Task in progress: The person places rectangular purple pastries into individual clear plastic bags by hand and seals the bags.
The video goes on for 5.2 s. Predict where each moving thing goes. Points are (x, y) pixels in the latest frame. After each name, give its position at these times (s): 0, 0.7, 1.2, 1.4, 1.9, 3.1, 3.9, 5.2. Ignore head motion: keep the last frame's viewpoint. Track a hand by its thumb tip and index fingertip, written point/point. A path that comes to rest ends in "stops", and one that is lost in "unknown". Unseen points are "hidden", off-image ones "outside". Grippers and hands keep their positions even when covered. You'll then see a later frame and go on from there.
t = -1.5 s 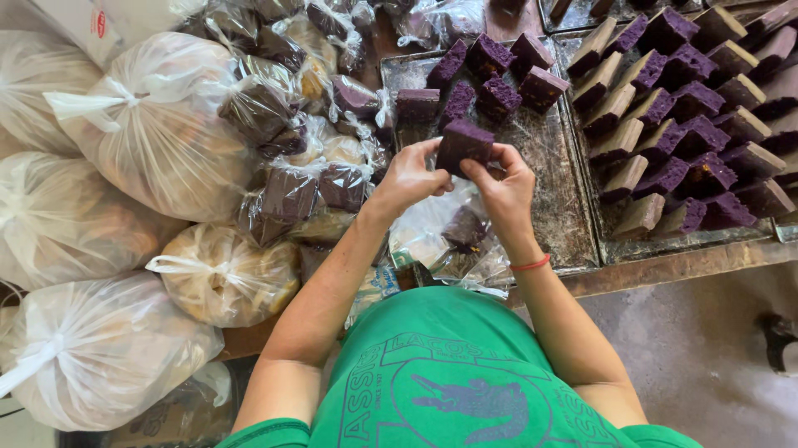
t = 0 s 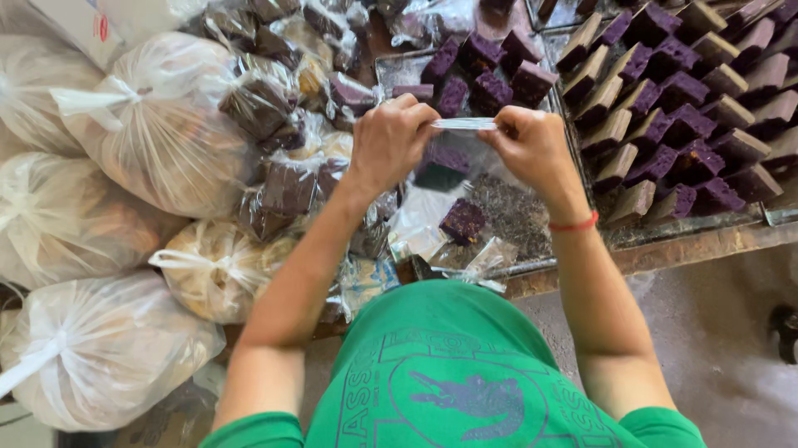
purple rectangular pastry: (443, 168) (436, 173) (441, 184) (437, 176) (425, 174) hidden hidden hidden
purple rectangular pastry: (413, 93) (413, 93) (413, 93) (413, 93) (413, 93) (413, 93) (413, 93) (411, 111)
small clear plastic bag: (446, 156) (435, 170) (442, 177) (438, 174) (427, 171) hidden hidden hidden
small clear plastic bag: hidden hidden hidden hidden hidden (451, 192) (440, 193) (429, 235)
left hand: (438, 130)/(435, 121) (441, 151)/(443, 161) (441, 152)/(438, 144) (442, 148)/(444, 153) (407, 142)/(411, 142) (442, 178)/(446, 171) (418, 156)/(421, 168) (402, 221)/(422, 223)
right hand: (483, 135)/(493, 135) (455, 154)/(454, 151) (454, 151)/(447, 151) (447, 160)/(445, 148) (456, 168)/(457, 175) (457, 149)/(456, 127) (465, 153)/(461, 172) (426, 117)/(423, 92)

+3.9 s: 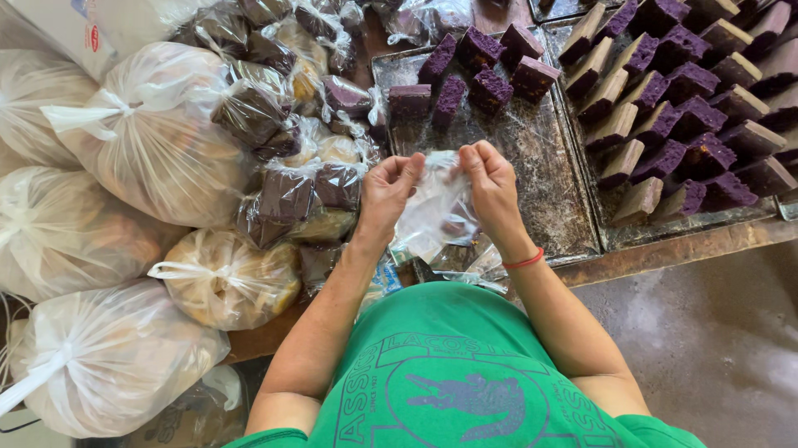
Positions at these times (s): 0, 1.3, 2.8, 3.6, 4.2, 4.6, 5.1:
purple rectangular pastry: (409, 101) (408, 109) (472, 162) (461, 173) (444, 143) (439, 147) (448, 165)
small clear plastic bag: (439, 193) (429, 235) (456, 201) (446, 210) (441, 161) (440, 151) (446, 156)
left hand: (416, 156)/(420, 168) (400, 222)/(421, 223) (450, 169)/(462, 141) (454, 184)/(467, 143) (436, 162)/(443, 111) (426, 155)/(432, 113) (423, 164)/(426, 124)
right hand: (463, 152)/(460, 172) (424, 115)/(421, 90) (488, 186)/(482, 157) (471, 190)/(471, 156) (444, 160)/(449, 128) (451, 154)/(466, 144) (471, 164)/(481, 157)

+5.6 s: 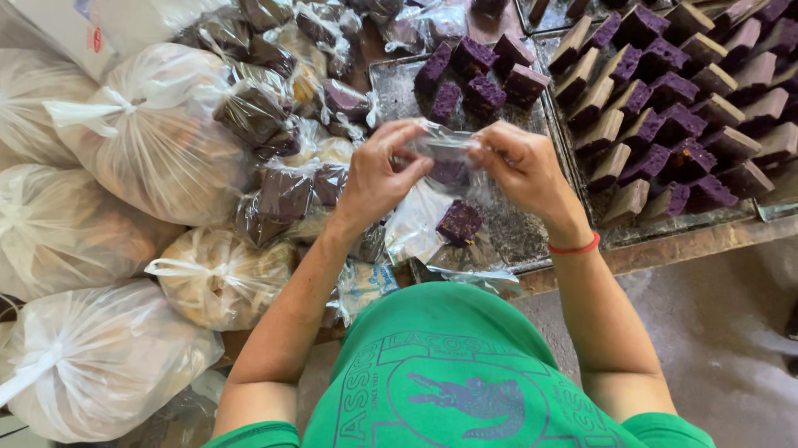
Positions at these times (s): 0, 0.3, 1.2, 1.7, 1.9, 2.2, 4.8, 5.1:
purple rectangular pastry: (448, 168) (445, 176) (433, 204) (437, 161) (462, 205) (434, 196) hidden hidden
small clear plastic bag: (445, 159) (443, 168) (438, 195) (440, 154) (459, 197) (437, 188) hidden hidden
left hand: (428, 165)/(427, 132) (449, 139)/(452, 124) (424, 157)/(424, 149) (441, 134)/(443, 146) (452, 169)/(449, 175) (448, 156)/(444, 147) (313, 94)/(319, 94) (393, 138)/(394, 118)
right hand: (470, 162)/(471, 156) (437, 194)/(441, 156) (490, 168)/(492, 166) (460, 156)/(456, 152) (456, 146)/(449, 144) (456, 150)/(448, 147) (398, 213)/(376, 192) (411, 212)/(404, 201)

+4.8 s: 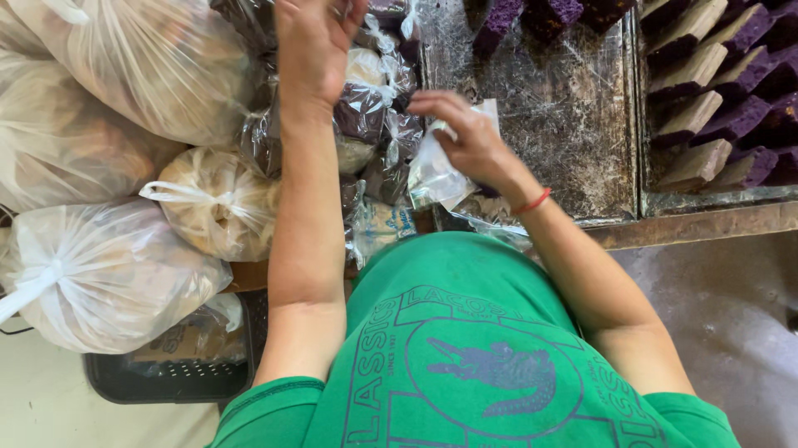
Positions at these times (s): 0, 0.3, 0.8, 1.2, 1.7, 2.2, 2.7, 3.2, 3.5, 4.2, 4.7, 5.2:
purple rectangular pastry: (496, 25) (496, 25) (496, 25) (496, 25) (496, 25) (496, 25) (496, 25) (496, 25) (496, 25) (498, 29) (489, 62) (496, 79)
small clear plastic bag: hidden hidden (448, 138) (447, 134) (438, 138) (452, 143) (461, 147) (464, 139) (465, 144) (448, 127) (459, 122) (465, 122)
bunch of clear plastic bags: (440, 168) (440, 168) (454, 170) (466, 169) (453, 170) (471, 173) (471, 182) (467, 179) (471, 185) (444, 163) (456, 168) (460, 171)
left hand: outside (429, 49)/(432, 23) (435, 109)/(439, 95) (456, 111)/(443, 84) (443, 100)/(430, 93) (453, 107)/(446, 103) (461, 111)/(461, 115) (467, 100)/(468, 92) (463, 106)/(461, 112) (431, 111)/(451, 92) (466, 106)/(457, 56) (463, 109)/(473, 60)
right hand: (423, 147)/(400, 119) (435, 147)/(428, 133) (445, 140)/(446, 115) (449, 116)/(437, 122) (446, 118)/(432, 128) (480, 107)/(464, 118) (498, 101)/(485, 108) (502, 100)/(490, 114) (489, 100)/(506, 101) (484, 18)/outside (492, 73)/(514, 27) (497, 105)/(513, 57)

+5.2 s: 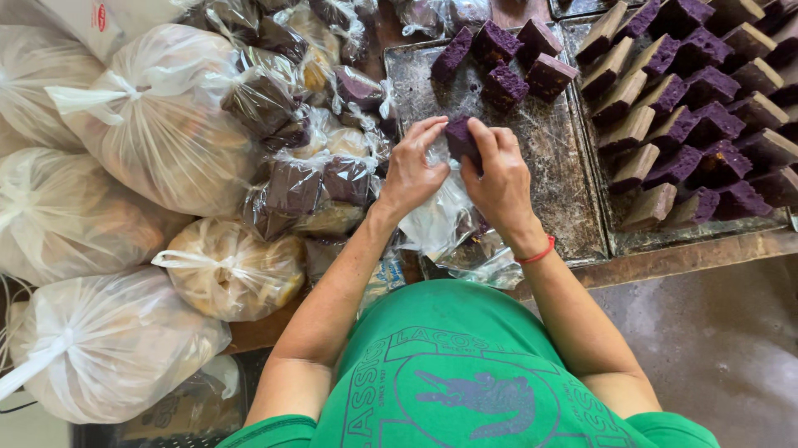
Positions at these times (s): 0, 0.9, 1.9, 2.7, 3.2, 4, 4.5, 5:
purple rectangular pastry: (463, 138) (456, 158) (438, 155) (434, 130) (423, 125) (448, 140) (423, 149) (418, 152)
small clear plastic bag: (443, 174) (447, 183) (434, 180) (432, 160) (424, 141) (448, 149) (419, 143) (420, 137)
bunch of clear plastic bags: (433, 219) (427, 229) (420, 225) (422, 213) (421, 204) (433, 226) (381, 223) (360, 233)
left hand: (440, 164)/(443, 123) (447, 168)/(452, 134) (431, 166)/(439, 122) (419, 144)/(426, 103) (407, 138)/(415, 97) (427, 157)/(439, 113) (412, 152)/(414, 107) (396, 148)/(408, 88)
right hand: (467, 159)/(473, 120) (466, 182)/(463, 146) (448, 173)/(445, 145) (448, 165)/(437, 146) (456, 159)/(462, 137) (476, 156)/(471, 150) (457, 176)/(464, 169) (448, 163)/(455, 153)

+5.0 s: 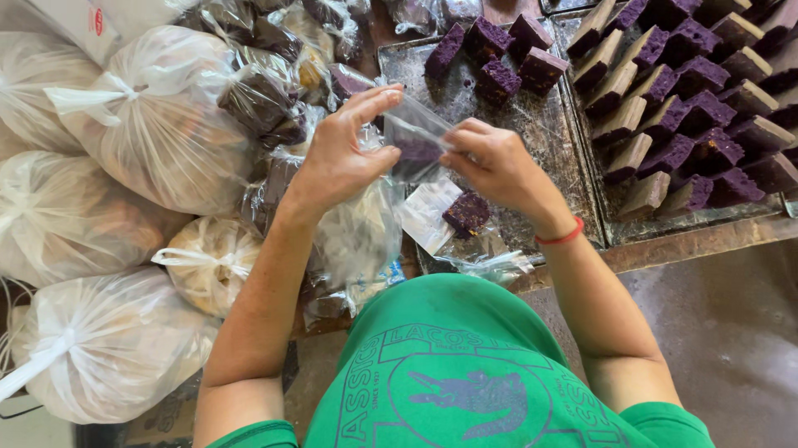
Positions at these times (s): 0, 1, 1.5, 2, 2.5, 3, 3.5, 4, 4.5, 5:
purple rectangular pastry: (414, 152) (430, 142) (441, 169) (461, 164) (451, 144) (446, 113) hidden hidden hidden hidden
small clear plastic bag: (415, 137) (431, 137) (440, 164) (463, 156) (452, 140) (446, 106) hidden hidden hidden hidden
bunch of clear plastic bags: (358, 233) (328, 179) (391, 225) (367, 164) (431, 215) (420, 209) (422, 197) (431, 218) (421, 214) (443, 192)
left hand: (391, 148)/(402, 89) (423, 112)/(412, 112) (439, 133)/(442, 146) (461, 130)/(458, 120) (452, 118)/(454, 120) (423, 145)/(406, 113) (414, 122)/(406, 115) (433, 143)/(431, 150) (421, 161)/(415, 146) (436, 165)/(441, 142)
right hand: (443, 162)/(451, 152) (464, 146)/(459, 140) (449, 141)/(445, 137) (469, 121)/(464, 118) (456, 125)/(459, 116) (458, 52)/(459, 67) (427, 138)/(419, 142) (445, 145)/(460, 134) (456, 153)/(459, 157) (461, 136)/(465, 132)

